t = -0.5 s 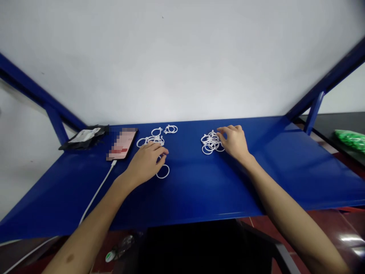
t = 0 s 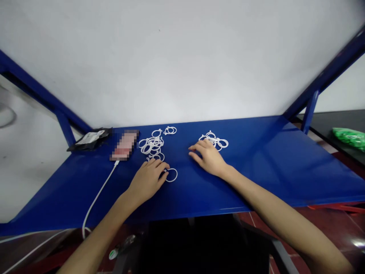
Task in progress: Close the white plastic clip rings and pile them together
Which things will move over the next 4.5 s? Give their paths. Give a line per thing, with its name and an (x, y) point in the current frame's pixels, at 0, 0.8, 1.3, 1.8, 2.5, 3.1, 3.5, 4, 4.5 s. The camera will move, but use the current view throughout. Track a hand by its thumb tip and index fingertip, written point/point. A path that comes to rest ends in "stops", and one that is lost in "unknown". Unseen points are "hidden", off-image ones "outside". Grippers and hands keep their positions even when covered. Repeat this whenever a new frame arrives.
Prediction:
white plastic clip ring: (171, 175) (190, 156) (191, 160) (212, 134) hidden hidden hidden hidden hidden
white plastic clip ring: hidden hidden hidden hidden (163, 157) (189, 155) (188, 160) (194, 153) (186, 153)
white plastic clip ring: hidden hidden hidden hidden hidden (187, 154) (184, 158) (172, 157) (171, 157)
left hand: (167, 170)/(170, 169) (187, 149)/(186, 148) (189, 152)/(186, 152) (176, 146)/(177, 147) (159, 162)/(159, 161) (188, 161)/(187, 162) (181, 157)/(187, 154) (172, 161)/(181, 149) (182, 154)/(182, 152)
right hand: (190, 153)/(189, 150) (192, 150)/(192, 152) (191, 154)/(191, 158) (211, 131)/(210, 133) (210, 131)/(209, 132) (190, 153)/(187, 149) (188, 154)/(186, 154) (194, 146)/(193, 146) (186, 163)/(184, 157)

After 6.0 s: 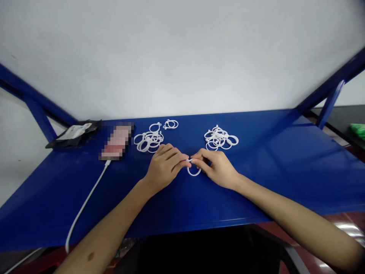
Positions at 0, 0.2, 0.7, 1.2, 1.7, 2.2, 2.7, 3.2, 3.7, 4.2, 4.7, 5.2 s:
white plastic clip ring: (194, 168) (194, 168) (194, 168) (200, 154) (232, 131) (233, 131) stops
white plastic clip ring: (174, 157) (174, 157) (174, 157) (174, 157) (174, 157) (182, 160) (190, 162) (190, 168) (202, 148) hidden hidden hidden
white plastic clip ring: hidden hidden hidden hidden hidden hidden hidden hidden hidden hidden (184, 155) (193, 162)
left hand: (190, 161)/(188, 161) (189, 160)/(188, 161) (190, 161)/(189, 162) (185, 156)/(181, 152) (172, 156)/(177, 150) (178, 153)/(180, 154) (189, 161)/(188, 152) (188, 158)/(183, 155) (179, 148)/(175, 142) (156, 140)/(154, 141) (191, 161)/(185, 165) (191, 164)/(188, 150)
right hand: (192, 160)/(193, 163) (192, 160)/(193, 162) (193, 161)/(191, 162) (201, 149)/(198, 149) (235, 128)/(230, 128) (222, 128)/(217, 125) (195, 156)/(192, 152) (191, 163)/(191, 164) (204, 143)/(201, 143) (231, 127)/(227, 127) (188, 161)/(191, 163) (195, 157)/(191, 158)

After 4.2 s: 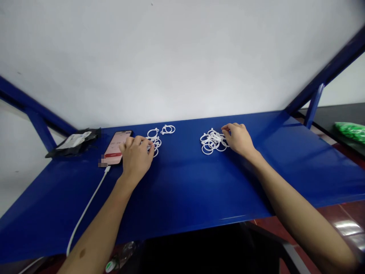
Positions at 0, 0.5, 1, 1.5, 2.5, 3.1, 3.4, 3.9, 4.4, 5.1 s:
white plastic clip ring: hidden (181, 158) (189, 164) (190, 175) hidden hidden hidden hidden hidden hidden
white plastic clip ring: hidden hidden hidden hidden hidden (156, 143) (180, 159) (192, 158) (190, 171) (216, 133)
left hand: (154, 145)/(152, 147) (188, 164)/(182, 168) (188, 166)/(184, 154) (188, 165)/(184, 169) (158, 148)/(156, 149) (161, 144)/(160, 136) (179, 152)/(178, 151) (179, 153)/(178, 151) (186, 160)/(182, 159) (164, 150)/(159, 143)
right hand: (225, 130)/(221, 130) (185, 164)/(187, 166) (191, 159)/(188, 161) (189, 169)/(187, 173) (224, 129)/(221, 129) (202, 143)/(198, 137) (181, 177)/(182, 161) (195, 153)/(189, 150) (188, 165)/(185, 167) (216, 132)/(212, 129)

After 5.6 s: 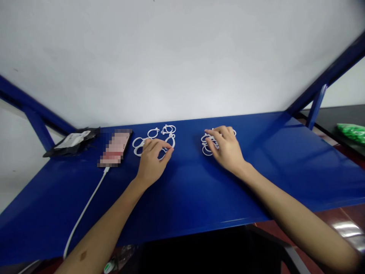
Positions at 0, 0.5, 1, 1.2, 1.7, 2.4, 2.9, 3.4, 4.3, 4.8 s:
white plastic clip ring: (169, 142) (185, 158) (192, 168) (192, 171) (191, 175) (224, 132) hidden hidden hidden hidden
white plastic clip ring: (161, 154) (162, 155) (162, 155) (162, 155) (162, 155) (165, 154) (166, 157) (183, 170) (191, 165) (191, 173)
left hand: (171, 147)/(170, 150) (189, 165)/(189, 167) (189, 165)/(185, 160) (188, 164)/(183, 161) (187, 166)/(182, 165) (171, 155)/(169, 153) (171, 158)/(175, 155) (186, 164)/(183, 159) (186, 159)/(184, 157) (185, 162)/(183, 164)
right hand: (208, 139)/(205, 131) (191, 160)/(193, 161) (192, 162)/(188, 163) (191, 165)/(186, 167) (190, 168)/(185, 172) (222, 126)/(218, 126) (194, 156)/(189, 153) (186, 169)/(185, 165) (192, 158)/(190, 159) (191, 167)/(187, 170)

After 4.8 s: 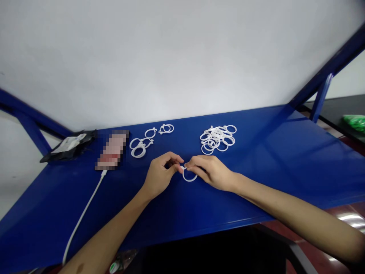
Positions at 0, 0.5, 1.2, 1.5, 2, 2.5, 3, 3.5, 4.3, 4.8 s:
white plastic clip ring: (190, 174) (220, 127) hidden hidden hidden hidden hidden hidden hidden hidden
white plastic clip ring: (169, 128) (169, 128) (183, 147) (190, 155) (193, 163) (190, 176) (191, 173) (199, 156) (220, 132) hidden
white plastic clip ring: (165, 129) (165, 129) (165, 129) (165, 129) (165, 129) (165, 129) (165, 129) (165, 129) (175, 141) (192, 151)
left hand: (184, 163)/(182, 164) (177, 141)/(175, 132) (183, 154)/(183, 154) (191, 164)/(192, 165) (186, 165)/(186, 153) (186, 170)/(183, 166) (186, 167)/(183, 167) (187, 154)/(184, 154) (177, 147)/(176, 146) (187, 159)/(190, 156)
right hand: (190, 168)/(187, 171) (221, 123)/(216, 122) (211, 132)/(206, 128) (192, 155)/(188, 150) (194, 155)/(190, 155) (189, 168)/(188, 171) (189, 167)/(187, 169) (197, 151)/(194, 152) (216, 129)/(214, 130) (197, 150)/(192, 142)

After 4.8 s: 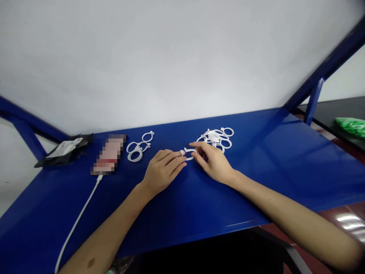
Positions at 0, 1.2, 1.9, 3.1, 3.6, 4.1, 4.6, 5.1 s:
white plastic clip ring: hidden hidden (153, 146) (191, 172) (191, 174) (192, 173) (190, 174) (190, 176)
left hand: (184, 162)/(187, 160) (152, 148)/(145, 143) (155, 147)/(154, 149) (181, 165)/(181, 167) (182, 164)/(182, 171) (188, 171)/(184, 168) (181, 165)/(182, 171) (185, 166)/(182, 170)
right hand: (193, 154)/(189, 146) (221, 129)/(214, 131) (209, 138)/(203, 134) (191, 163)/(187, 168) (189, 167)/(186, 172) (190, 163)/(188, 168) (187, 167)/(188, 170) (187, 170)/(186, 172)

